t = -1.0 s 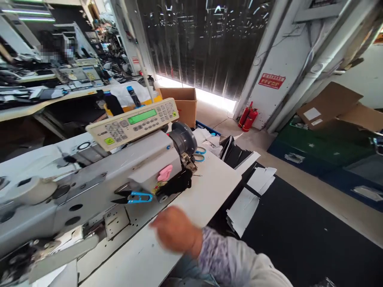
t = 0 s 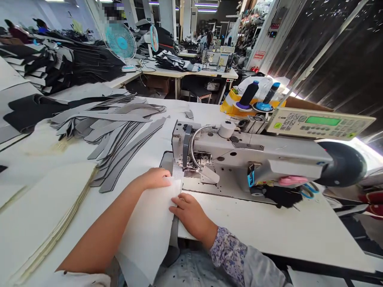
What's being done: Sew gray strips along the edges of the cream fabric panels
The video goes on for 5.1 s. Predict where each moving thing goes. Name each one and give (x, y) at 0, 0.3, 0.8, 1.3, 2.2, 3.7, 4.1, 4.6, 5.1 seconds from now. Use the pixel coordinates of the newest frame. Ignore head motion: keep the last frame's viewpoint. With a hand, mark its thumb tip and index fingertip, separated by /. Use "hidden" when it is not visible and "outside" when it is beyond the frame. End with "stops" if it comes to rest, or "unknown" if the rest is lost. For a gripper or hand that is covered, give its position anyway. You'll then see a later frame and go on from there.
gray fabric strip: (174, 238) (173, 237) (173, 235) (173, 233) (172, 219) (172, 225) (176, 220) (177, 203) (178, 191)
cream fabric panel: (148, 227) (150, 223) (152, 222) (153, 218) (153, 208) (156, 172) (159, 167) (159, 163) (159, 158)
left hand: (170, 183)/(169, 181) (177, 180)/(177, 183) (179, 178)/(178, 181) (177, 180)/(172, 179) unknown
right hand: (174, 211)/(170, 208) (174, 212)/(169, 207) (176, 208)/(172, 207) (174, 206)/(174, 209) (176, 196)/(176, 199) (173, 223)/(169, 211) (176, 212)/(172, 202) (175, 217)/(172, 208) (173, 212)/(171, 202)

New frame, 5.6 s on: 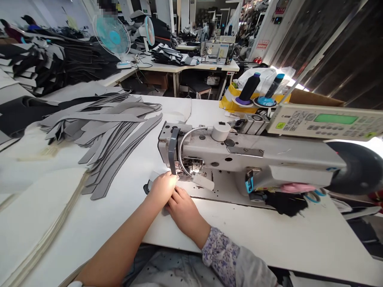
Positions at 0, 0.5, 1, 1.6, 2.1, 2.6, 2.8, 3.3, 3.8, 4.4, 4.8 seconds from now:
gray fabric strip: (174, 191) (172, 191) (171, 190) (174, 186) (175, 181) (174, 175) hidden hidden hidden hidden hidden
cream fabric panel: (152, 158) (153, 158) (154, 156) (154, 152) (156, 147) (155, 142) hidden hidden hidden hidden hidden
gray fabric strip: hidden hidden hidden hidden hidden hidden hidden (119, 151) (124, 169) (170, 231) (170, 230)
gray fabric strip: hidden hidden hidden hidden hidden hidden hidden hidden (126, 157) (122, 169) (122, 169)
left hand: (171, 182)/(173, 183) (166, 184)/(170, 186) (160, 185)/(171, 183) (165, 184)/(170, 185) (169, 176)/(172, 178) (171, 169)/(173, 170) unknown
right hand: (166, 208)/(165, 199) (167, 214)/(165, 203) (167, 212)/(165, 204) (170, 202)/(168, 202) (170, 198)/(165, 193) (172, 200)/(167, 193) (173, 201)/(167, 194) (171, 199)/(164, 194) (168, 200)/(159, 192) (173, 225)/(163, 217) (172, 216)/(164, 208)

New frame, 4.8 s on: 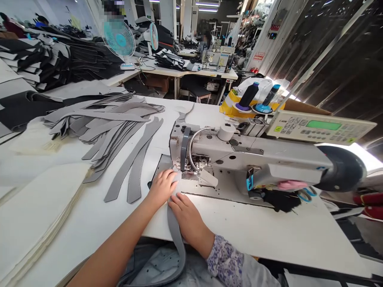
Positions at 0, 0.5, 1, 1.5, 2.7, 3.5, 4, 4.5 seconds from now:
gray fabric strip: (174, 225) (170, 221) (168, 219) (169, 210) (167, 217) (170, 238) (171, 240) (170, 237)
cream fabric panel: hidden hidden hidden outside (7, 228) (144, 231) (149, 226) (151, 223)
left hand: (176, 181)/(177, 174) (176, 176)/(177, 171) (168, 178)/(170, 172) outside (33, 236)/(32, 246) (169, 191)/(171, 180) (169, 179)/(167, 181) unknown
right hand: (176, 211)/(168, 203) (177, 204)/(168, 195) (179, 205)/(168, 193) (164, 257)/(156, 253) (168, 263)/(155, 261) (171, 220)/(163, 219) (175, 207)/(171, 209) (177, 206)/(170, 205)

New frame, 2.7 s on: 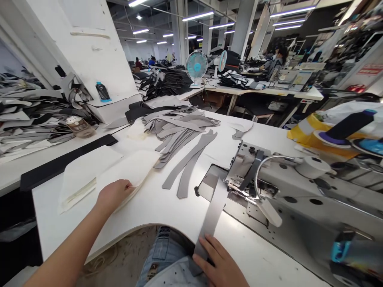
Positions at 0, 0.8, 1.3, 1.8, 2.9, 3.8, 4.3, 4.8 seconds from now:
gray fabric strip: (209, 223) (212, 244) (210, 247) (210, 243) (208, 233) (210, 235) (214, 232) (214, 219)
cream fabric panel: (124, 175) (191, 223) (194, 221) (197, 220) (195, 214) (203, 181) (206, 173) (209, 167)
left hand: (132, 186)/(128, 192) (218, 199)/(220, 190) (218, 188)/(214, 189) unknown
right hand: (204, 267)/(195, 256) (216, 228)/(208, 223) (219, 218)/(214, 217) (221, 218)/(215, 214) (218, 208)/(215, 210) (207, 243)/(207, 224) (211, 236)/(211, 219) (210, 222)/(212, 205)

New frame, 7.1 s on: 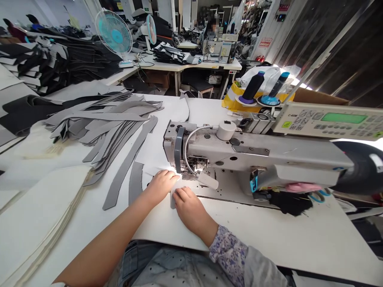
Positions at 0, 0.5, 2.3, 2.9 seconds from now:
gray fabric strip: (135, 179) (135, 179) hidden (177, 228)
right hand: (177, 202)/(173, 199) (176, 195)/(174, 197) (180, 190)/(179, 188) (173, 219)/(168, 212)

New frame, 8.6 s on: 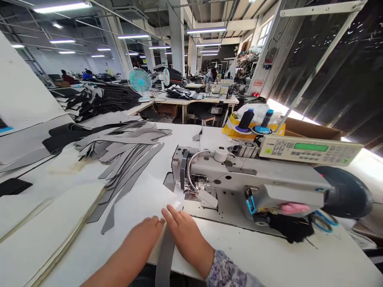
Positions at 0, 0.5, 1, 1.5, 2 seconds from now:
gray fabric strip: (166, 249) (168, 262) (171, 268) (171, 271) (168, 272)
cream fabric panel: (142, 206) (141, 254) (150, 247) (149, 253) (148, 251)
left hand: (153, 235)/(162, 222) (169, 217)/(174, 199) (175, 200)/(171, 201) (173, 206)/(170, 207) (174, 206)/(173, 205)
right hand: (173, 225)/(164, 216) (175, 228)/(172, 229) (179, 222)/(175, 221) (177, 230)/(174, 231) (172, 243)/(168, 237)

